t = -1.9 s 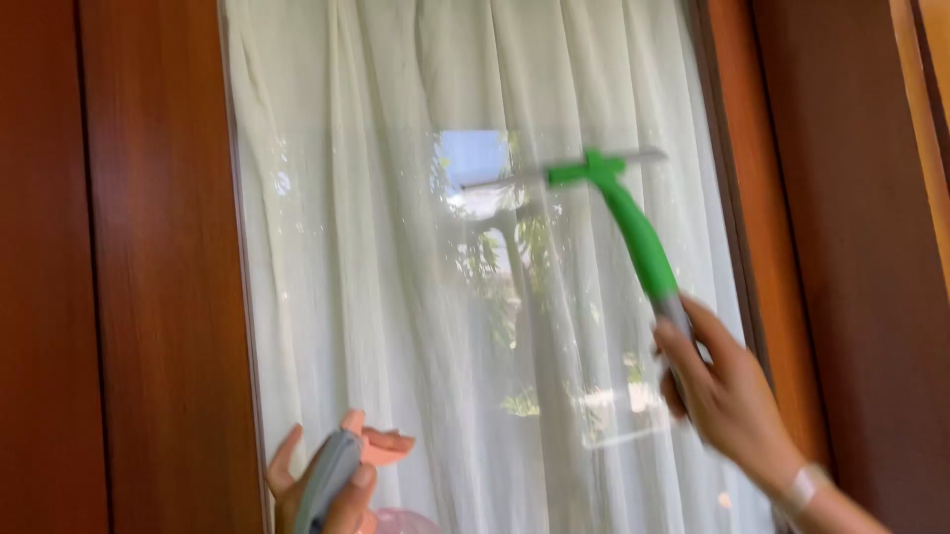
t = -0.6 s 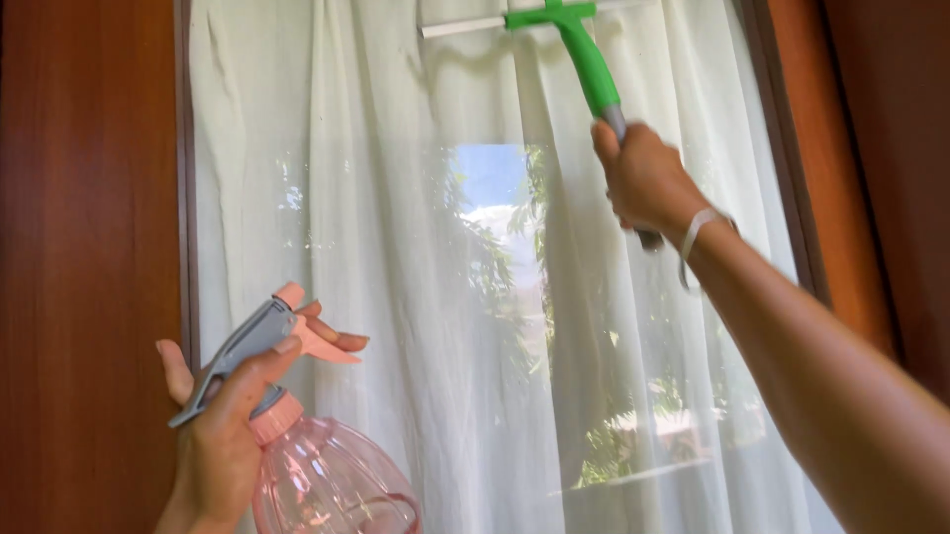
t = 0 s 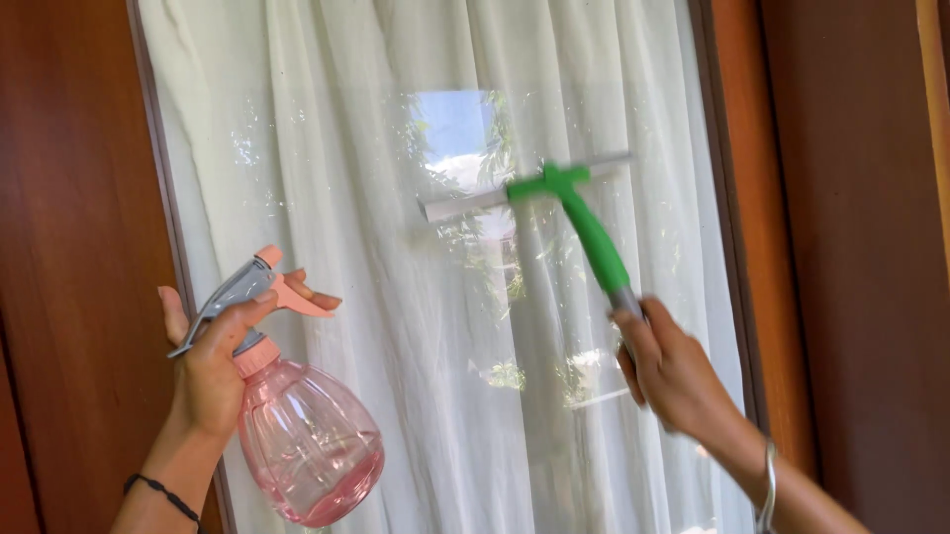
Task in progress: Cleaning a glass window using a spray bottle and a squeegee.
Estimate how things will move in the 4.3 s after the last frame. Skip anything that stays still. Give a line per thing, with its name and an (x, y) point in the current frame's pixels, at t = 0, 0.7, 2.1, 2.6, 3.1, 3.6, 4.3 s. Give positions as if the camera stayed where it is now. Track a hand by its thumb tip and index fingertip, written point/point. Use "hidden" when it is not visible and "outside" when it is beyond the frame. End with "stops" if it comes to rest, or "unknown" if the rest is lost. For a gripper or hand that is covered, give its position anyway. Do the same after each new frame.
green squeegee with grey grip: (582, 220) (463, 121) (411, 35) (403, 22) (399, 24) outside (399, 40)
pink spray bottle with grey head: (282, 393) (236, 414) (254, 416) (249, 411) (227, 405) (240, 409) (252, 386)
left hand: (256, 297)/(310, 313) (219, 309)/(277, 315) (251, 323)/(315, 337) (253, 353)/(279, 305) (204, 305)/(273, 308) (218, 300)/(288, 321) (223, 283)/(282, 306)
right hand: (624, 310)/(610, 337) (499, 207)/(514, 256) outside outside (447, 110)/(464, 152) (384, 40)/(412, 65) (432, 97)/(445, 147)

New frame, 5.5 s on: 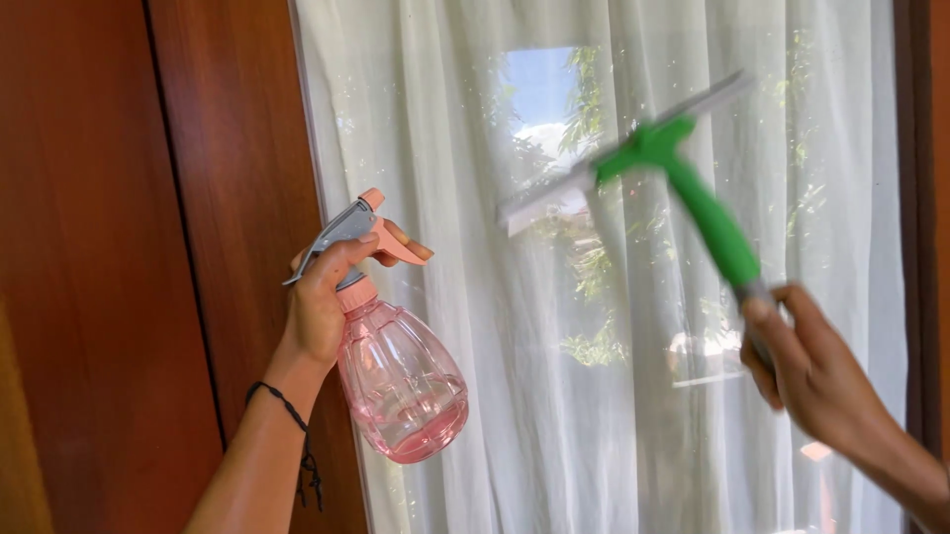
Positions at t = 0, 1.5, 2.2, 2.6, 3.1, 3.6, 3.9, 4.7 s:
green squeegee with grey grip: (690, 190) (636, 165) (527, 264) (680, 463) (745, 113) outside outside (819, 101)
pink spray bottle with grey head: (380, 334) (370, 333) (332, 342) (335, 334) (428, 317) (433, 305) (501, 308) (644, 349)
left hand: (364, 244)/(403, 254) (355, 238)/(413, 260) (304, 240)/(342, 190) (308, 240)/(340, 182) (405, 221)/(449, 241) (444, 264)/(455, 249) (495, 253)/(527, 269) (637, 269)/(646, 224)
right hand: (759, 304)/(744, 331) (666, 289)/(650, 311) (595, 368)/(608, 397) outside (798, 218)/(779, 235) outside outside (831, 205)/(834, 239)

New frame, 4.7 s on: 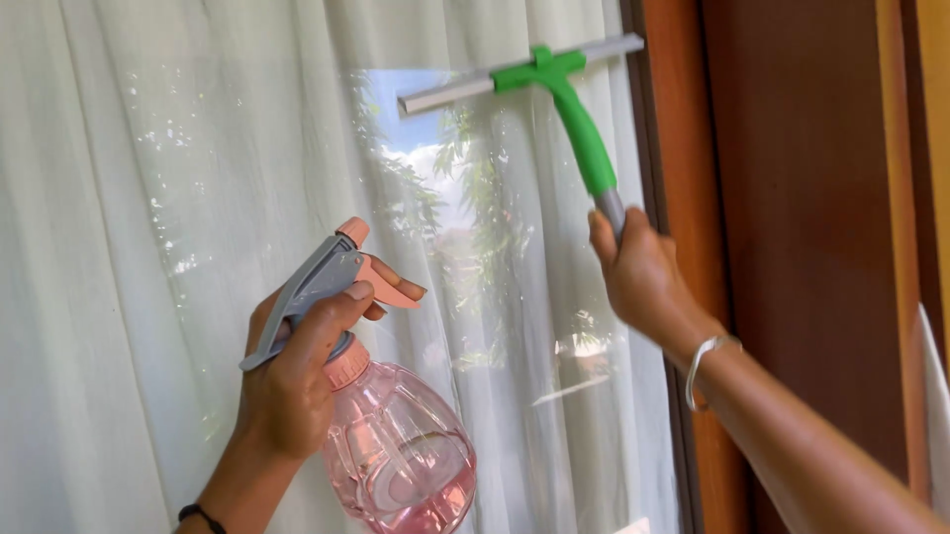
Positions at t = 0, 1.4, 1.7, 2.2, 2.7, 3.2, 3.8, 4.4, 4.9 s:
green squeegee with grey grip: (574, 119) (528, 326) (558, 427) (526, 187) (573, 409) (600, 323) (588, 442) (606, 433) (445, 287)
pink spray bottle with grey head: (371, 398) outside outside outside outside outside outside outside outside
left hand: (347, 299)/(383, 243) (394, 489)/(404, 430) (400, 507)/(433, 489) (437, 511)/(423, 423) (472, 515)/(491, 513) outside outside outside outside
right hand: (597, 221)/(606, 254) (574, 431)/(583, 449) outside (577, 284)/(595, 333) (607, 524)/(612, 533) (647, 453)/(639, 473) outside outside (473, 406)/(488, 465)

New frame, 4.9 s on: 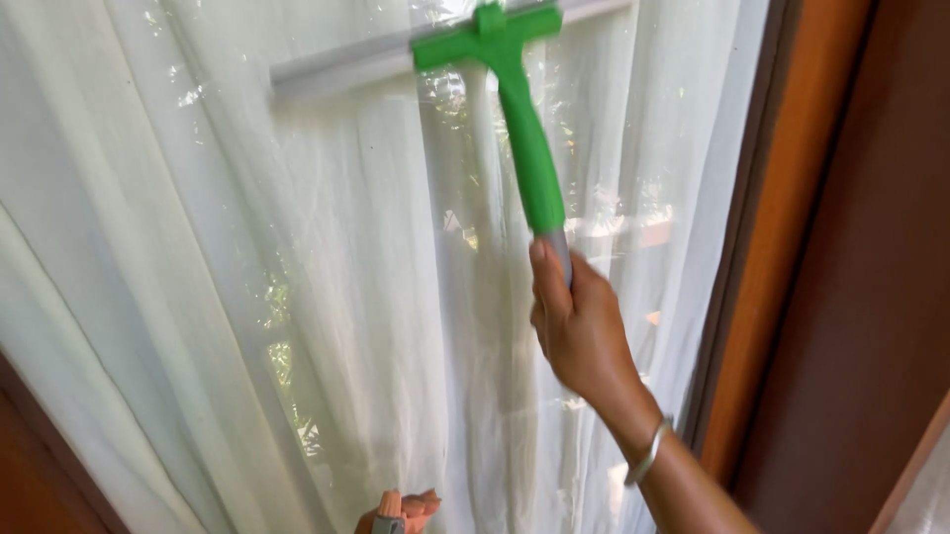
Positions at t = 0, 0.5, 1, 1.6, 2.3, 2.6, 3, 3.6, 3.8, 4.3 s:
green squeegee with grey grip: (520, 116) (589, 438) (617, 265) (625, 443) (669, 275) (639, 303) (574, 468) (479, 179) (388, 92) (458, 367)
pink spray bottle with grey head: (390, 516) outside outside (421, 533) outside outside outside outside outside outside
left hand: (410, 513)/(408, 515) outside/(441, 530) outside outside outside outside outside outside outside outside
right hand: (536, 248)/(545, 303) (609, 515)/(604, 519) (631, 379)/(616, 388) (610, 520)/outside (655, 385)/(624, 391) (625, 406)/(593, 448) outside (498, 316)/(472, 328) (413, 198)/(410, 248) (472, 459)/(477, 478)

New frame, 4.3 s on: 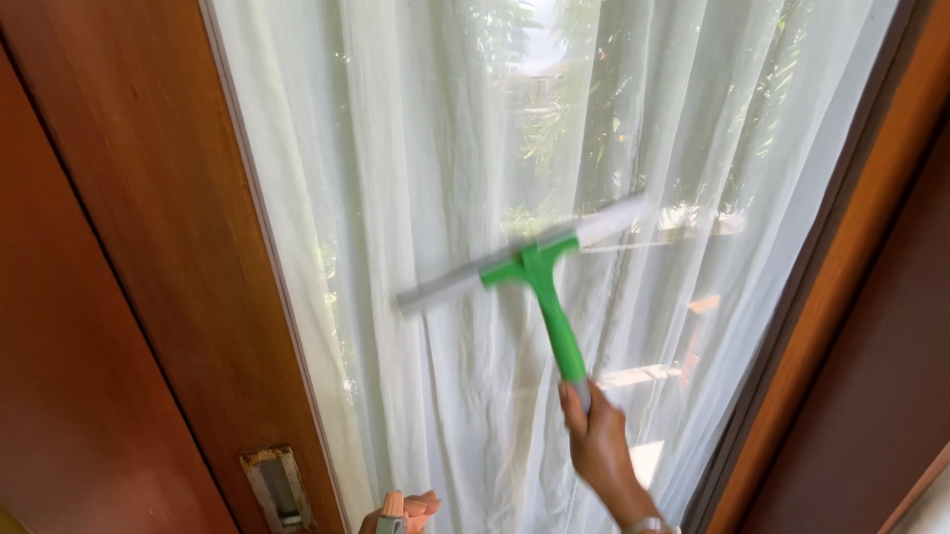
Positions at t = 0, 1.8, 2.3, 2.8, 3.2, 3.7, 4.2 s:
green squeegee with grey grip: (552, 311) (515, 376) (572, 446) (576, 397) (534, 170) (503, 372) (520, 491)
pink spray bottle with grey head: (393, 515) outside outside outside outside outside outside
left hand: (424, 523)/(414, 518) outside unknown
right hand: (562, 390)/(562, 409) (549, 433)/(561, 441) (598, 508)/(609, 497) (614, 498)/(601, 492) (552, 277)/(535, 288) (519, 443)/(521, 452) outside

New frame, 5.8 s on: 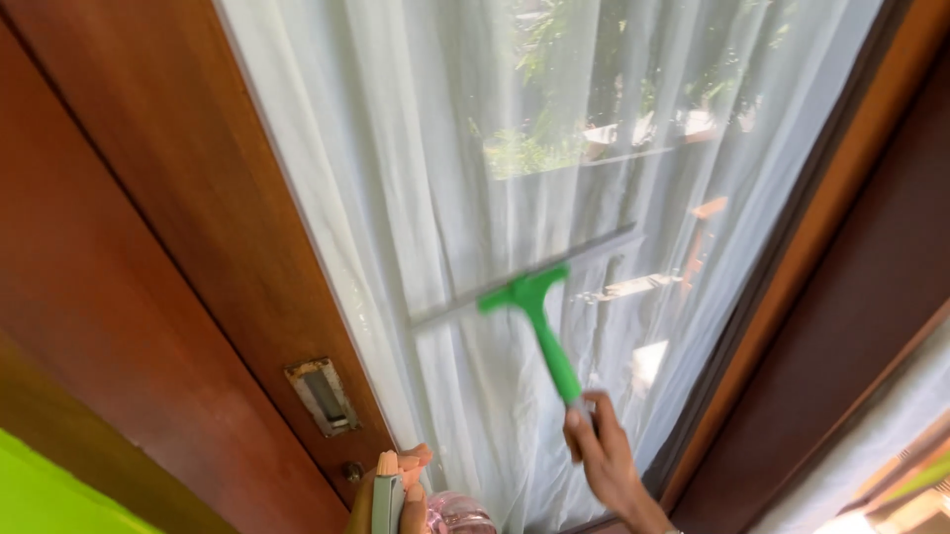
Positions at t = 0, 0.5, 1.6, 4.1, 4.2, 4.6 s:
green squeegee with grey grip: (543, 332) (590, 144) (619, 54) outside outside outside
pink spray bottle with grey head: (413, 507) (427, 477) hidden hidden (435, 198) outside
left hand: (410, 499)/(419, 478) (447, 477)/(444, 463) unknown
right hand: (573, 412)/(570, 405) (602, 243)/(585, 282) (648, 189)/(662, 131) outside (657, 10)/outside outside

